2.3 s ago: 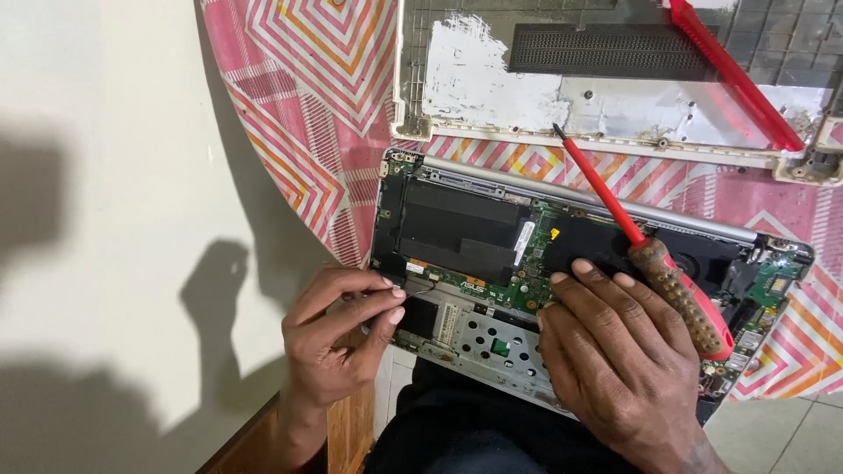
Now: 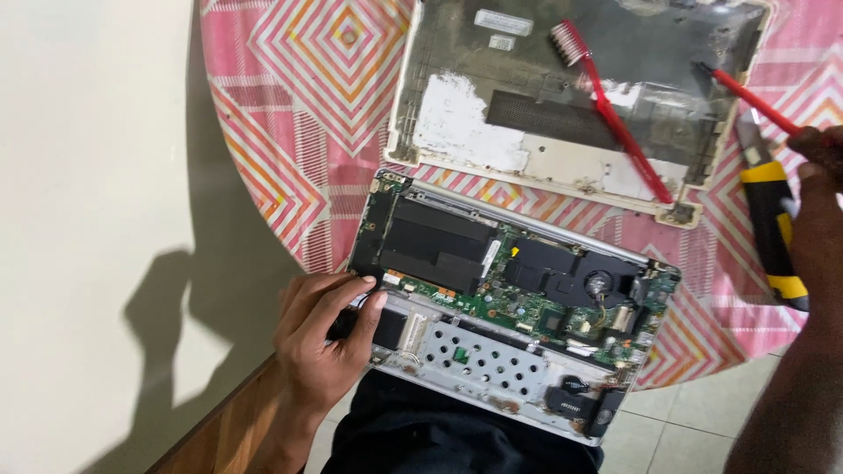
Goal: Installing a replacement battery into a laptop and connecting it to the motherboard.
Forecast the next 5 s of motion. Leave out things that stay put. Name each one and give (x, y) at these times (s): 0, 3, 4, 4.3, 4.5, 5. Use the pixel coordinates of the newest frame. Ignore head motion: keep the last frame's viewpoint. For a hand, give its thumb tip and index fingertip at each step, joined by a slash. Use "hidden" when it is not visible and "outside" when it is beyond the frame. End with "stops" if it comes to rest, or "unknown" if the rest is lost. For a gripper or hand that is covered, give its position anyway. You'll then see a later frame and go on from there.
black laptop battery: hidden (554, 378) (472, 358) (483, 367) (511, 386) (527, 419)
open ASUS laptop: (507, 305) (504, 289) stops
left hand: (380, 294)/(371, 285) (337, 291)/(348, 282) (342, 291)/(349, 282) (338, 300)/(342, 289) (355, 342)/(353, 314) (389, 378)/(398, 405)

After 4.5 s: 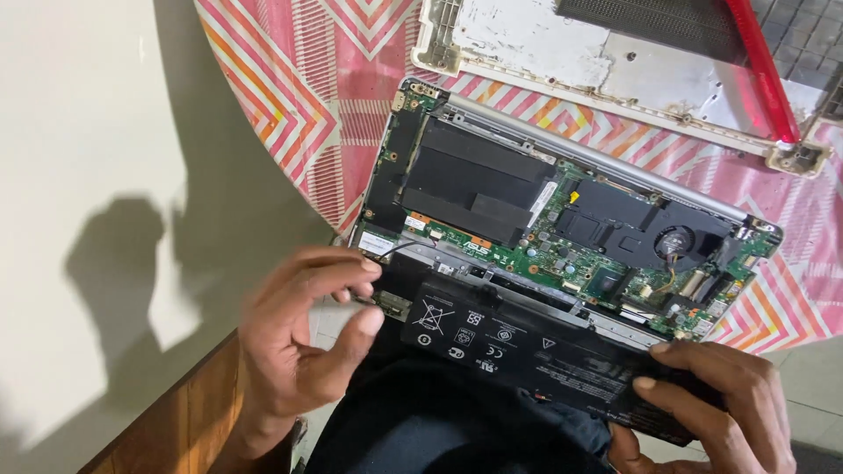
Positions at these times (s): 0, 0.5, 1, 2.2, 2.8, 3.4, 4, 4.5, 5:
black laptop battery: (553, 358) (580, 408) (545, 376) (525, 333) (520, 322) stops
left hand: (378, 314)/(375, 278) (420, 361)/(430, 392) (375, 390)/(454, 348) (412, 327)/(416, 305) (418, 319)/(418, 308) (414, 313)/(419, 304) (414, 308)/(428, 303) stops
right hand: (620, 417)/(640, 370) (674, 427)/(657, 424) (635, 448)/(636, 400) (583, 398)/(599, 351) (585, 391)/(591, 350) (577, 387)/(603, 351) (582, 381)/(603, 355) (578, 378)/(606, 358) (586, 398)/(599, 353)

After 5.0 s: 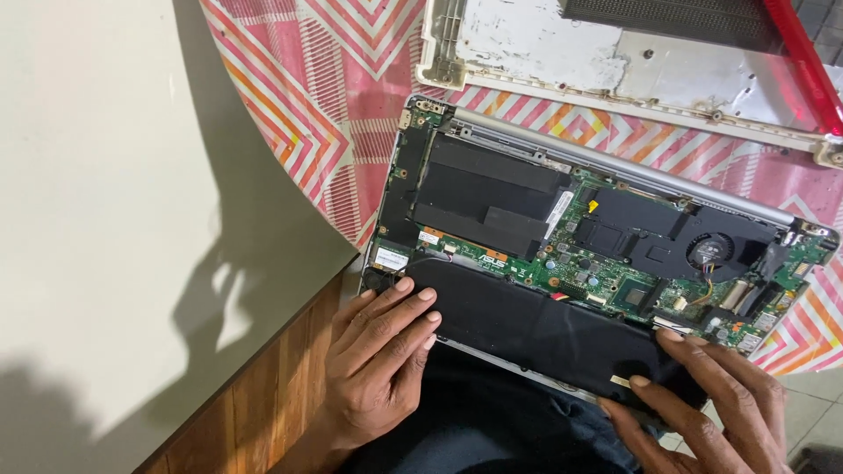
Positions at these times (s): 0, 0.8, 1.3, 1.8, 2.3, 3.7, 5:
black laptop battery: (540, 334) (537, 333) (538, 334) (536, 333) (540, 336) (553, 330) (572, 336)
left hand: (424, 331)/(440, 316) (407, 322)/(435, 315) (407, 332)/(422, 316) (397, 324)/(397, 312) (406, 324)/(400, 311) (416, 318)/(406, 303) (422, 317)/(407, 299)
right hand: (614, 419)/(627, 372) (610, 423)/(634, 365) (614, 424)/(635, 368) (614, 430)/(640, 369) (594, 413)/(639, 369) (619, 402)/(672, 371) (693, 424)/(759, 363)

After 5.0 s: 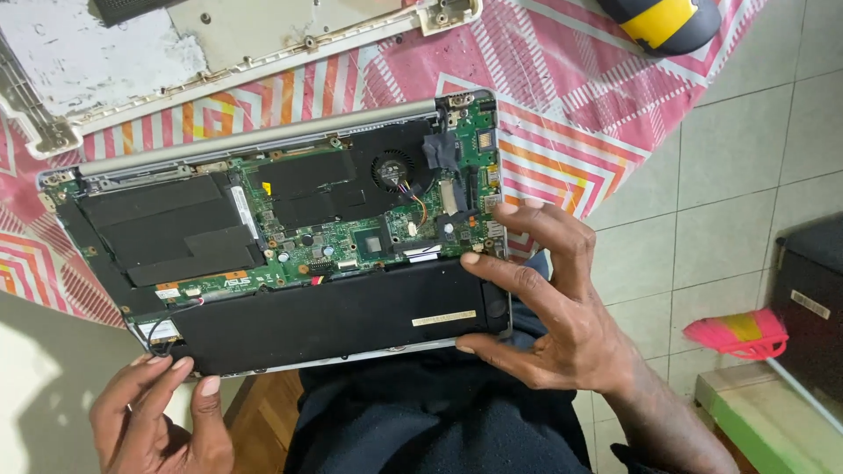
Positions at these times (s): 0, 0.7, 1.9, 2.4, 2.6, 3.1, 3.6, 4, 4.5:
black laptop battery: (336, 317) (333, 315) (357, 301) (355, 297) (351, 299) (353, 307) (334, 319) stops
open ASUS laptop: (303, 244) (306, 242) (327, 229) (330, 225) (324, 225) (338, 222) (317, 237) (320, 235) (267, 258)
left hand: (207, 372)/(185, 362) (234, 367)/(188, 355) (213, 384)/(160, 367) (208, 377)/(157, 369) (209, 385)/(165, 372) (172, 399)/(106, 394) (131, 342)/(72, 291) (125, 347)/(46, 261) (69, 270)/(22, 206)
right hand: (456, 345)/(467, 263) (478, 333)/(471, 264) (451, 347)/(460, 258) (468, 343)/(465, 256) (449, 348)/(450, 270) (352, 377)/(326, 325) (355, 377)/(326, 325) (351, 373)/(327, 320) (608, 63)/(605, 32)

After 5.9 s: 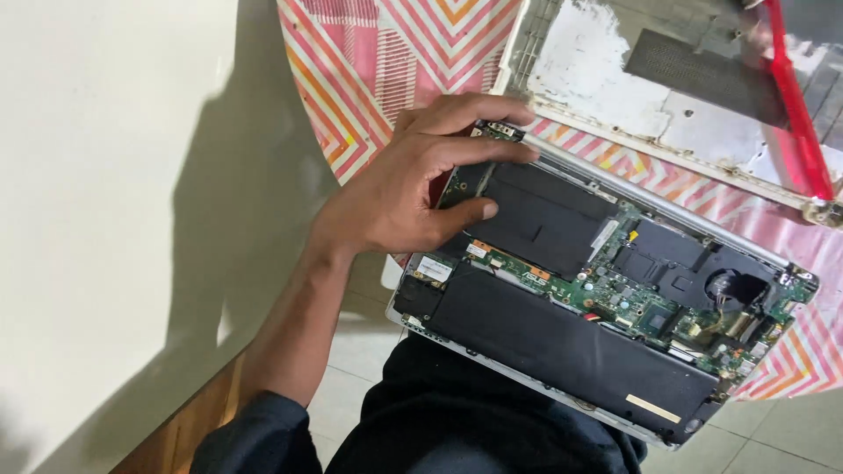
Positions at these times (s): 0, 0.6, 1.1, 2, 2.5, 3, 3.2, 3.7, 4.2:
red screwdriver: hidden (554, 361) (540, 364) (530, 361) stops
left hand: (502, 207)/(534, 159) (459, 354)/(436, 302) (475, 361)/(442, 293) (475, 361)/(444, 285) (456, 340)/(443, 286) (460, 329)/(442, 282) (461, 334)/(444, 281) (458, 337)/(449, 284) (454, 335)/(448, 280)
right hand: (739, 386)/(739, 333) (575, 416)/(556, 371) (555, 420)/(541, 371) (535, 418)/(533, 369) (534, 414)/(532, 368) (533, 413)/(533, 367) (535, 415)/(534, 369) (537, 409)/(539, 369) (534, 402)/(535, 368)

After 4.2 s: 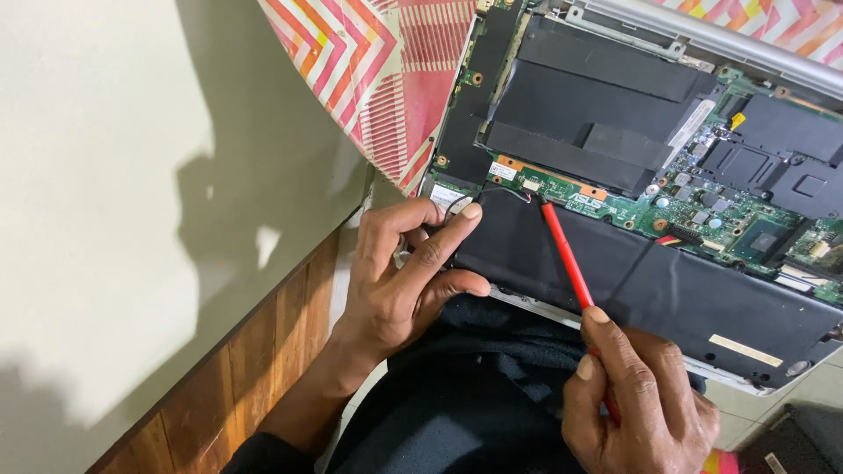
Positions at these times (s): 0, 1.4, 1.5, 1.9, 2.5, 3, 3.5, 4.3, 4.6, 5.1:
red screwdriver: (586, 303) outside outside outside outside outside outside outside outside outside
black laptop battery: (634, 283) (646, 286) (654, 282) (663, 287) (658, 285) (668, 285) (676, 286) (659, 287) (681, 264) (643, 262)
open ASUS laptop: (690, 188) (721, 183) (735, 178) (751, 183) (748, 179) (789, 183) (809, 183) (786, 191) (825, 160) (733, 159)
left hand: (485, 280)/(473, 210) (476, 247)/(424, 200) (478, 251)/(421, 198) (648, 275)/(624, 191) (678, 265)/(645, 186) (719, 319)/(679, 219) (731, 337)/(713, 267) (685, 346)/(681, 310) (717, 334)/(701, 294) (633, 311)/(623, 282)
right hand: (593, 352)/(595, 313) (778, 316)/outside (787, 313)/outside (762, 363)/outside (757, 371)/outside (779, 387)/outside (813, 398)/outside (821, 402)/outside (834, 374)/outside outside

